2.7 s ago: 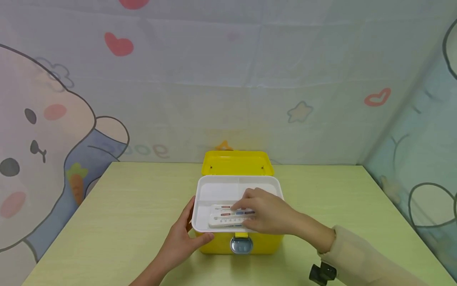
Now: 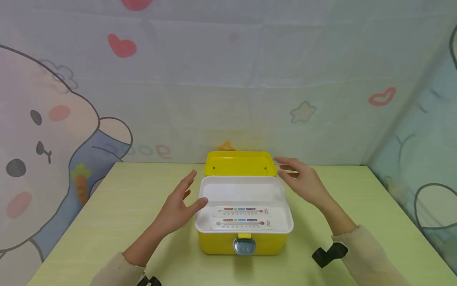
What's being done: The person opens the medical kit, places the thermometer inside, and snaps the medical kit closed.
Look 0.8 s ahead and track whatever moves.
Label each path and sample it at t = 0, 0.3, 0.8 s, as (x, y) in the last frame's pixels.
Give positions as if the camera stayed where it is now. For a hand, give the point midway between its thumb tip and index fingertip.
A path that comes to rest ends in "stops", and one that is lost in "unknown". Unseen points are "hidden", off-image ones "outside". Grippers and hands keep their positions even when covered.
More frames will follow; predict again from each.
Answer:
left hand: (201, 183) (200, 174) (199, 166)
right hand: (272, 165) (277, 162) (281, 161)

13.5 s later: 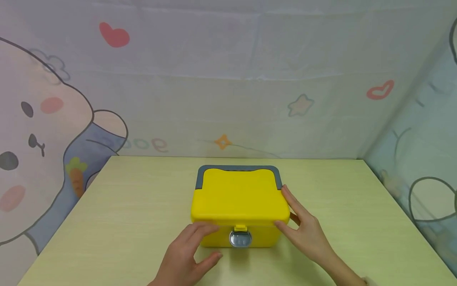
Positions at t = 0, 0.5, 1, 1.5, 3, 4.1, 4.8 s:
left hand: (221, 235) (226, 236) (227, 234) (230, 234) (231, 225) stops

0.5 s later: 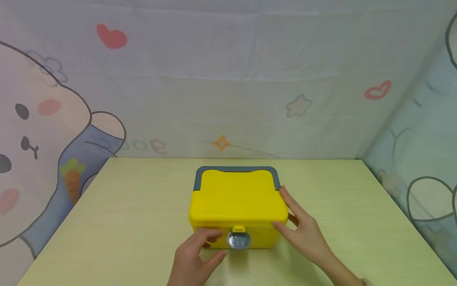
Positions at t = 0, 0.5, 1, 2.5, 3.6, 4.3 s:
left hand: (224, 237) (225, 236) (229, 235) (230, 226) stops

